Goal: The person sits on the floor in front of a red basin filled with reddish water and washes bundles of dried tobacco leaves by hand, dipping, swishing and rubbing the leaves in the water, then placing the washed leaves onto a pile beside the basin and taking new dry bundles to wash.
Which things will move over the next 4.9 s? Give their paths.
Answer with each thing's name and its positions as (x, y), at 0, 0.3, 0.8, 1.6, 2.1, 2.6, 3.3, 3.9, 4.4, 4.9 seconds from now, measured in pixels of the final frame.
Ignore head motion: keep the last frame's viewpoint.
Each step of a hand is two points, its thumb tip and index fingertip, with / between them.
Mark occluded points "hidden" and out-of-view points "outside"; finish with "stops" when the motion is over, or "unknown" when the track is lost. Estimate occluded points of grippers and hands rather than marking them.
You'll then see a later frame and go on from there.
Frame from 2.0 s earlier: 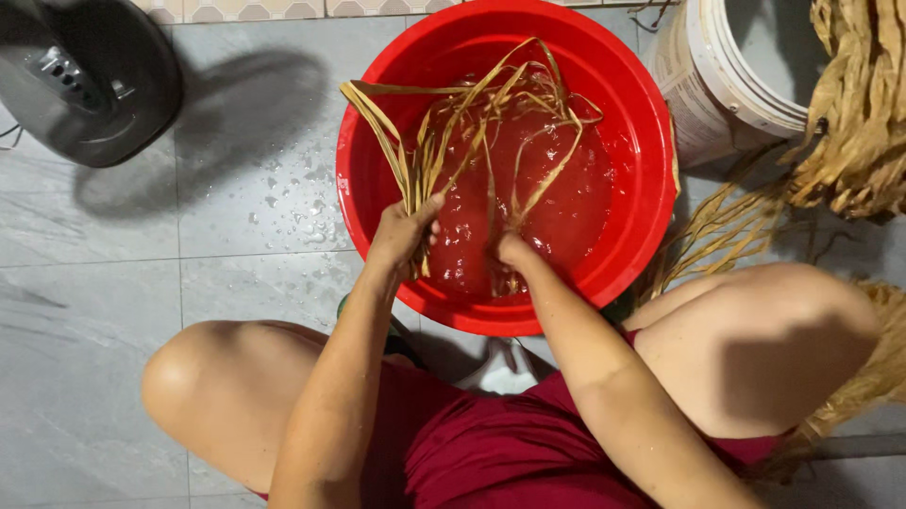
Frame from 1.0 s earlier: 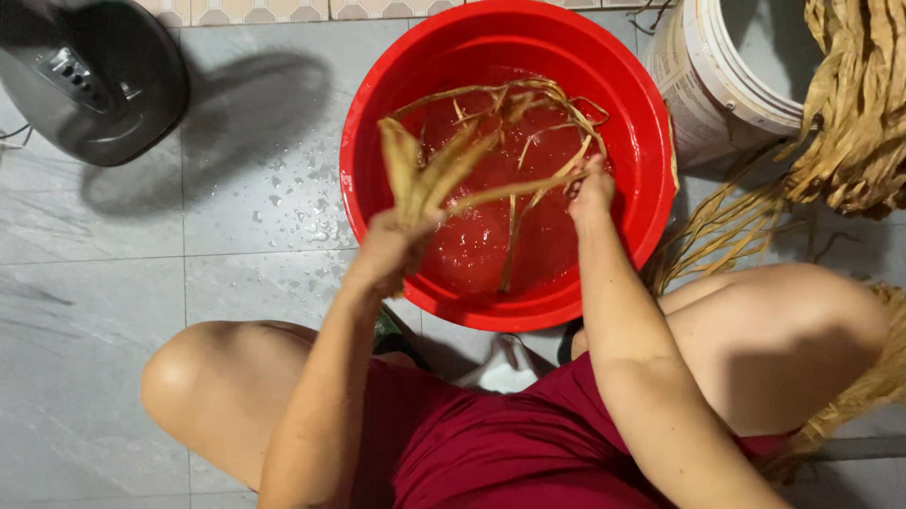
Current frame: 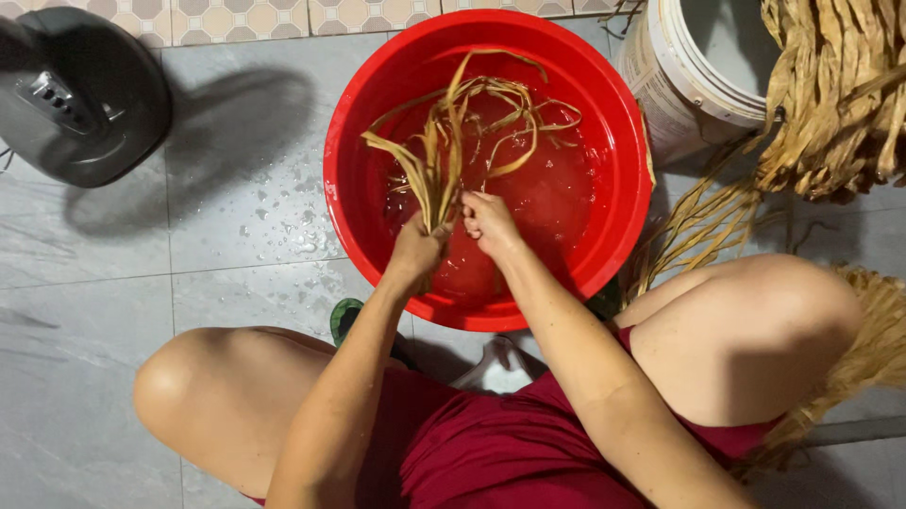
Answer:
bundle of wet tobacco leaves: (439, 153) (437, 176) (368, 145) (442, 151) (305, 106) (362, 122) (441, 143) (455, 162) (422, 155) (424, 161)
left hand: (449, 220)/(448, 218) (434, 235)/(431, 237) (389, 189)/(392, 196) (455, 216)/(456, 210) (328, 175)/(334, 174) (391, 177)/(392, 177) (463, 204)/(463, 193) (460, 228)/(455, 237) (438, 205)/(444, 201) (432, 197)/(447, 214)
right hand: (453, 186)/(454, 197) (544, 151)/(542, 155) (470, 243)/(468, 248) (463, 179)/(458, 186) (550, 125)/(534, 130) (458, 222)/(458, 214) (501, 152)/(519, 124) (561, 161)/(561, 153) (457, 188)/(443, 195) (446, 199)/(438, 197)

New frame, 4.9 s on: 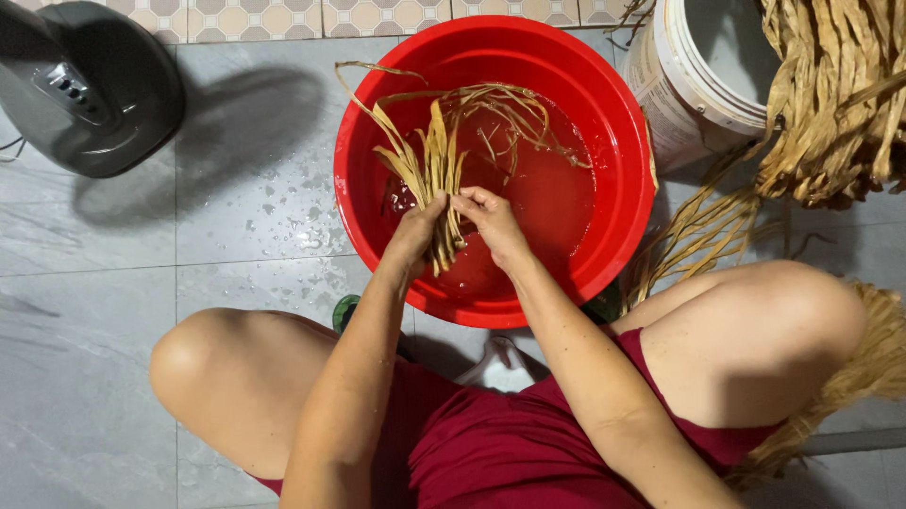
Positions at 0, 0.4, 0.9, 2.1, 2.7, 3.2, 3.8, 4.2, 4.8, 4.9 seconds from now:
bundle of wet tobacco leaves: (435, 158) (433, 159) (434, 153) (493, 170) (455, 187) (518, 181) (468, 156) (474, 158) (458, 183) (455, 192)
left hand: (441, 194)/(455, 211) (443, 195)/(459, 206) (439, 190)/(457, 198) (450, 209)/(449, 207) (482, 185)/(489, 188) (415, 164)/(423, 161) (434, 189)/(437, 192) (462, 206)/(463, 213) (479, 187)/(476, 182) (471, 183)/(467, 179)
right hand: (455, 196)/(447, 194) (451, 202)/(445, 208) (452, 205)/(435, 212) (510, 229)/(510, 225) (477, 254)/(487, 253) (662, 210)/(645, 186) (462, 254)/(465, 249) (516, 220)/(516, 226) (508, 252)/(511, 244) (525, 246)/(527, 236)

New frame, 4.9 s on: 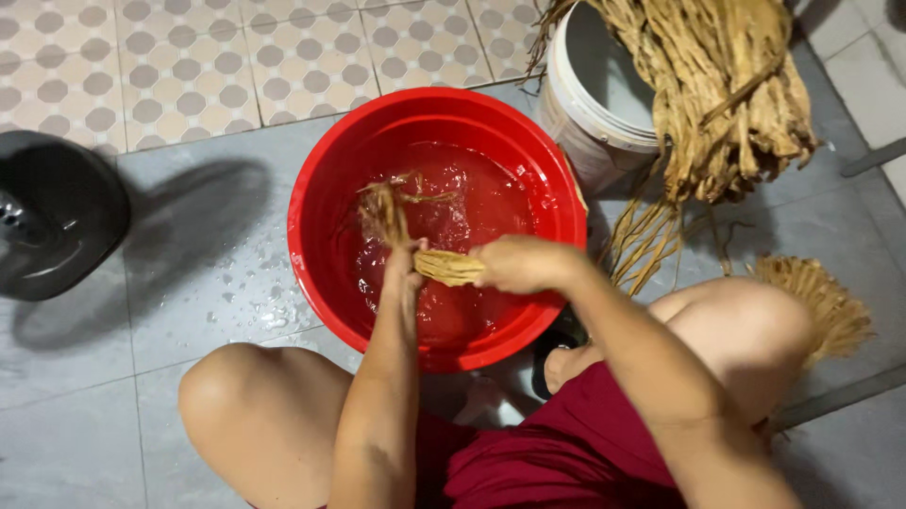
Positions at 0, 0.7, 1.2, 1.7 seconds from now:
bundle of wet tobacco leaves: (408, 247) (465, 24) (626, 24) (764, 25)
left hand: (422, 236)/(418, 233) (384, 233)/(409, 241) (395, 238)/(406, 240) (406, 239)/(410, 239)
right hand: (480, 285)/(481, 275) outside outside (736, 67)/(798, 53)

